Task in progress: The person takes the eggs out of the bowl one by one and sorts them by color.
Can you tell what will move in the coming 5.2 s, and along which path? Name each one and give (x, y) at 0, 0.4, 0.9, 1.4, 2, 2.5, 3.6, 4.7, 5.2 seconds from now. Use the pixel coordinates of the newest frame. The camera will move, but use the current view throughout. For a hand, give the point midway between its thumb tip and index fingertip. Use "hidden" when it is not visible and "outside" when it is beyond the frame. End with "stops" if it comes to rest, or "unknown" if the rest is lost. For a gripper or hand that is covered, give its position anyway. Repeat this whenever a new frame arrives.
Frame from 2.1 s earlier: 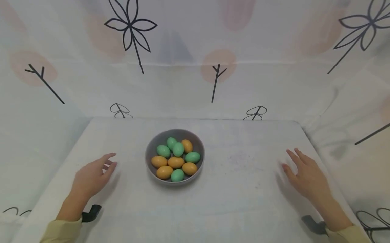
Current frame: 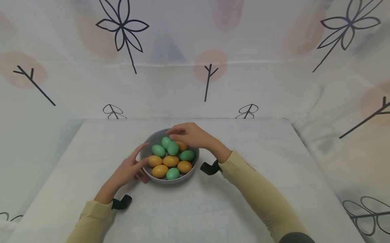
green egg: (173, 148) (173, 148) (172, 149) (173, 149) (175, 143) (198, 137) (214, 145) stops
right hand: (173, 136) (169, 140) (174, 150) (174, 152) (177, 145) (201, 138) (220, 145) (221, 144) (217, 137)

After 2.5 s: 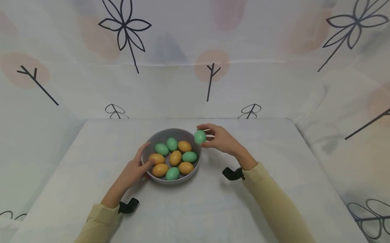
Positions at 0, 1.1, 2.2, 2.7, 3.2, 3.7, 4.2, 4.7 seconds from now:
green egg: (200, 137) (217, 145) stops
right hand: (204, 138) (222, 145) (223, 144) (220, 137) (192, 134) (170, 135) (165, 147) (167, 150)

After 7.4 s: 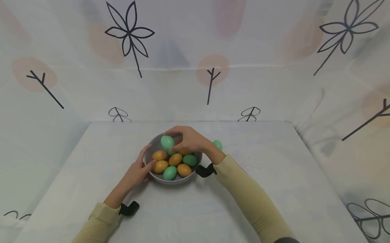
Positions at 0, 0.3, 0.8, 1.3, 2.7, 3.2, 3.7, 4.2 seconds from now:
green egg: (168, 142) (173, 141) (193, 139) (216, 138) (227, 147) stops
right hand: (172, 143) (178, 142) (198, 140) (221, 138) (233, 147) (233, 147) (234, 142) (219, 138)

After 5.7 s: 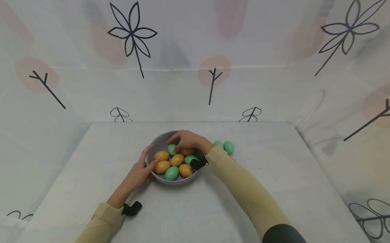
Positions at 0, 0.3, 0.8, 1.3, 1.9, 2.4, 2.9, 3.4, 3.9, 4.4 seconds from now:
green egg: (172, 149) (172, 149) (172, 151) (171, 148) (167, 142) (168, 138) (176, 140) (188, 136) (197, 135) (217, 134)
right hand: (175, 148) (175, 150) (175, 150) (174, 148) (171, 142) (173, 139) (181, 139) (193, 136) (203, 135) (224, 135)

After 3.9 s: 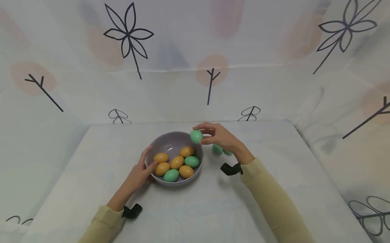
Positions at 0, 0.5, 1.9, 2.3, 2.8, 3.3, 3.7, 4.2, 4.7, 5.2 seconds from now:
green egg: (196, 136) (216, 135) (238, 145) stops
right hand: (202, 136) (223, 135) (246, 145) (245, 146) (246, 145) (244, 139) (219, 145) (187, 153) (191, 160) (193, 164)

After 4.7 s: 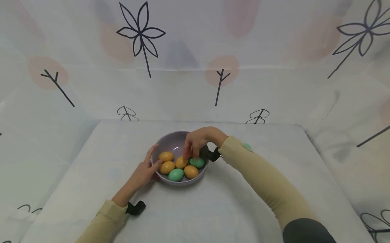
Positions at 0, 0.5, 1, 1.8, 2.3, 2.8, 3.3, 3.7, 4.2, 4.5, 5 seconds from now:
green egg: (197, 162) (197, 163) (196, 159) (199, 155) (209, 153) (234, 146) (256, 142) (260, 148) (257, 150) stops
right hand: (196, 160) (199, 165) (198, 161) (203, 155) (214, 153) (239, 145) (261, 141) (266, 146) stops

